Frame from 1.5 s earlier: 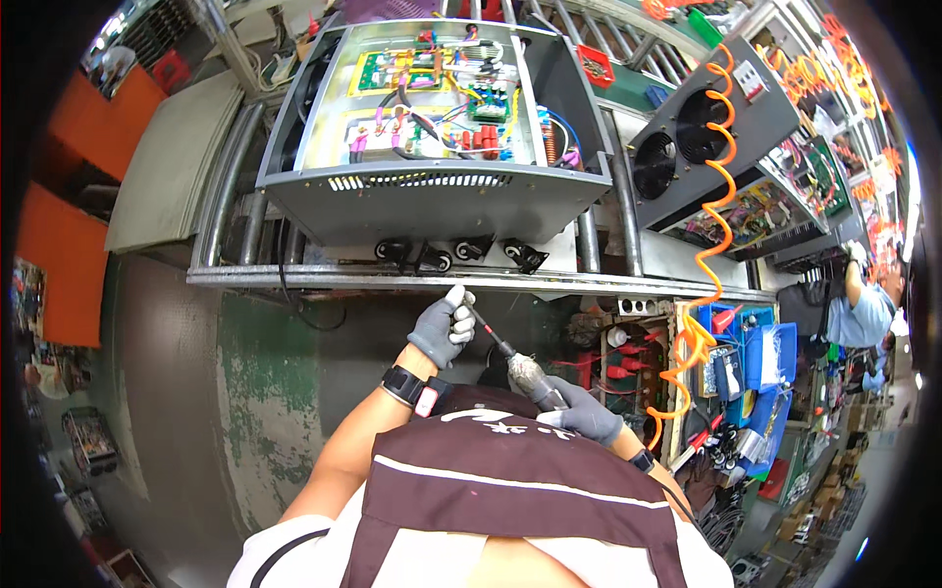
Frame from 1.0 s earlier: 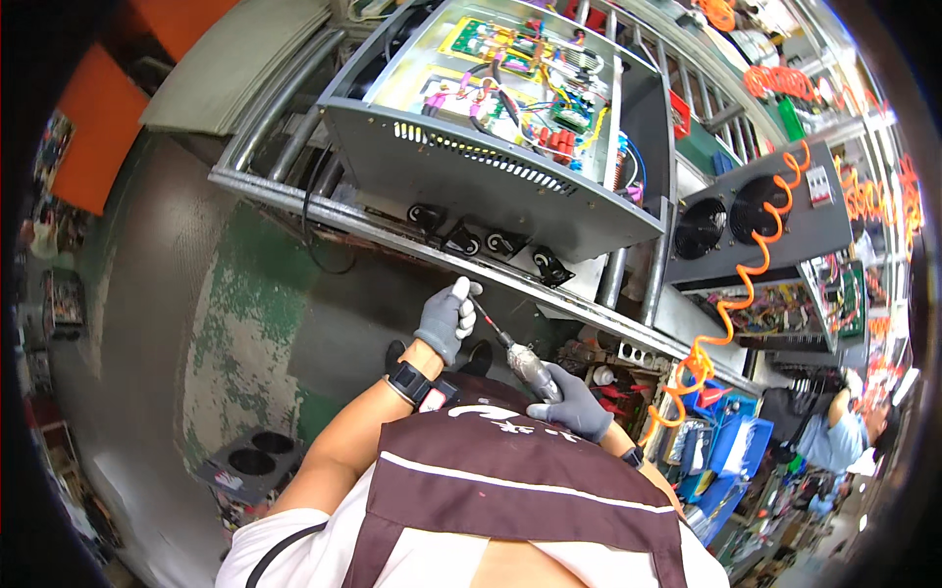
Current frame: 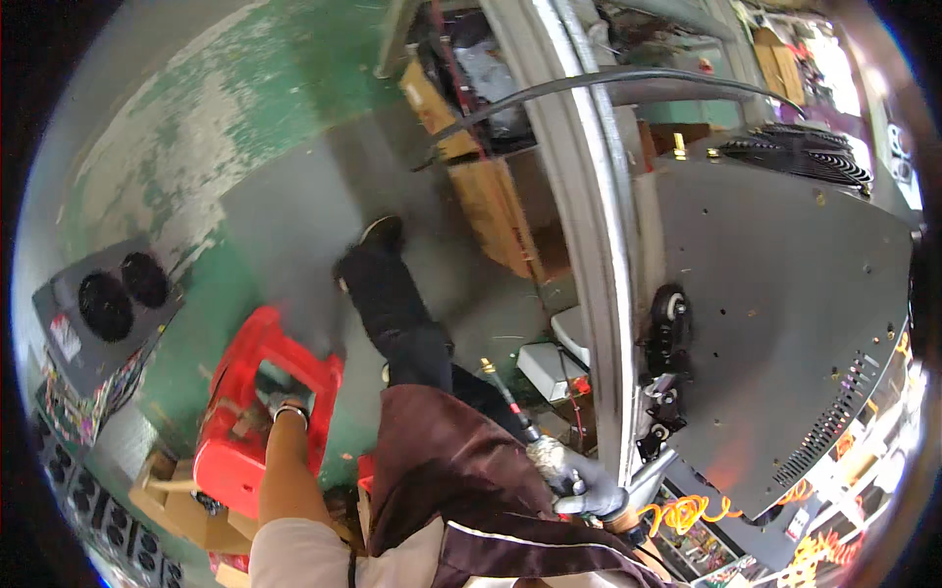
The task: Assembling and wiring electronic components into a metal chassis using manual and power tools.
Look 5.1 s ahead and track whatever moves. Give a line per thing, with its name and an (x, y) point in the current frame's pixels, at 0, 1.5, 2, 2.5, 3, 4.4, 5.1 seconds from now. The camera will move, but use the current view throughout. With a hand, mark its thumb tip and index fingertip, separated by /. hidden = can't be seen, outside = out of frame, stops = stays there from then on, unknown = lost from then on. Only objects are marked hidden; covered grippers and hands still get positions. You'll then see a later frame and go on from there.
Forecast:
electric screwdriver: (556, 463) (543, 518) (555, 525) (576, 522) (604, 512) (596, 500) (604, 486)
black swivel caster wheel: (655, 438) (655, 438) (656, 439) (667, 450) (704, 468) (659, 453) (654, 422)
left hand: (300, 398)/(298, 390) (539, 294)/(539, 308) (643, 418)/(658, 416) (677, 438)/(664, 430) (728, 430)/(687, 460) (678, 434)/(648, 436) (652, 417)/(637, 411)
right hand: (555, 507)/(543, 463) (526, 552)/(519, 512) (535, 549)/(534, 522) (553, 547)/(558, 520) (580, 539)/(583, 509) (576, 519)/(577, 498) (589, 501)/(583, 486)

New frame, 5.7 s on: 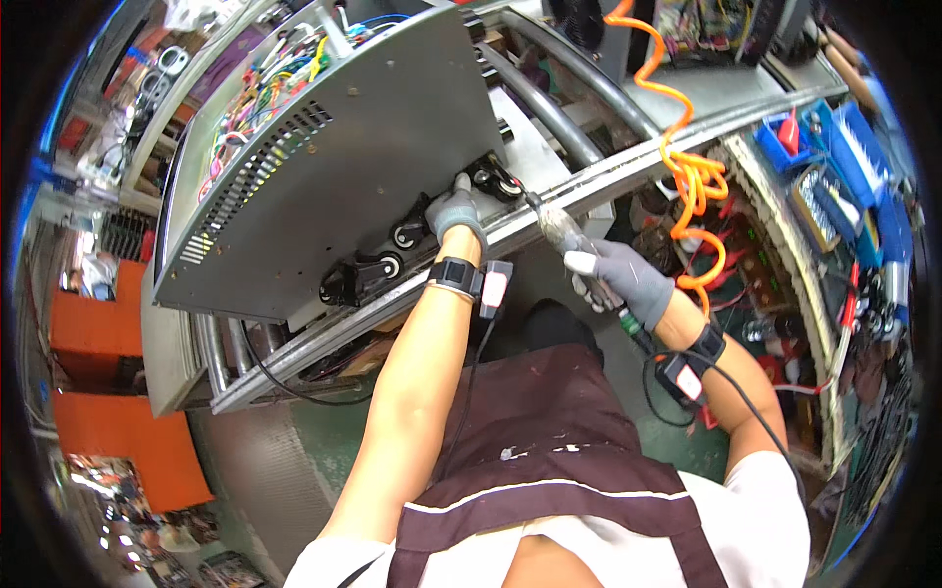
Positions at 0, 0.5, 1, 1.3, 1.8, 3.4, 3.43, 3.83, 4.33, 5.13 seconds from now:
electric screwdriver: (567, 240) (570, 234) (560, 235) (564, 234) (571, 246) (569, 286) (565, 284) (538, 258) (533, 259) (526, 258)
handful of small brass screws: hidden hidden hidden hidden (468, 215) (478, 235) (477, 234) (469, 288) (469, 367) (475, 369)
left hand: (460, 174)/(464, 192) (459, 163)/(463, 191) (462, 162)/(465, 189) (468, 164)/(459, 188) (459, 195)/(471, 190) (488, 196)/(493, 212) (483, 196)/(490, 212) (469, 273)/(472, 261) (460, 340)/(473, 344) (472, 341)/(487, 339)
right hand: (570, 259)/(571, 267) (568, 260)/(573, 267) (553, 252)/(556, 266) (554, 253)/(562, 263) (579, 269)/(582, 283) (581, 313)/(580, 317) (577, 309)/(575, 315) (541, 275)/(544, 286) (524, 286)/(539, 283) (522, 276)/(529, 284)

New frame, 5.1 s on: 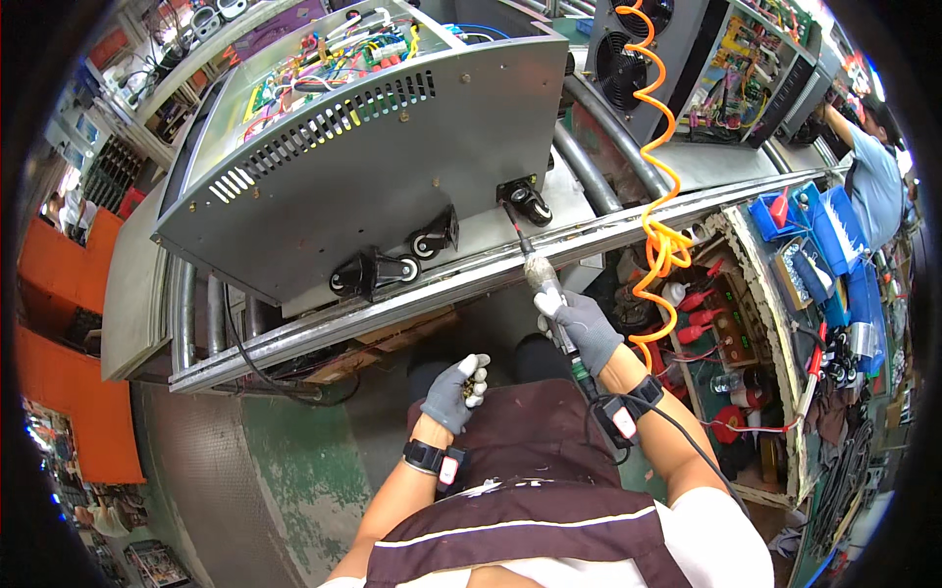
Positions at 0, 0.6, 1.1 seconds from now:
electric screwdriver: (545, 284) (564, 336) (572, 352)
handful of small brass screws: (469, 388) (472, 307) hidden
left hand: (470, 360)/(485, 360) (463, 267)/(480, 277) (473, 264)/(480, 279)
right hand: (541, 299)/(542, 309) (573, 367)/(569, 355) (573, 398)/(578, 366)

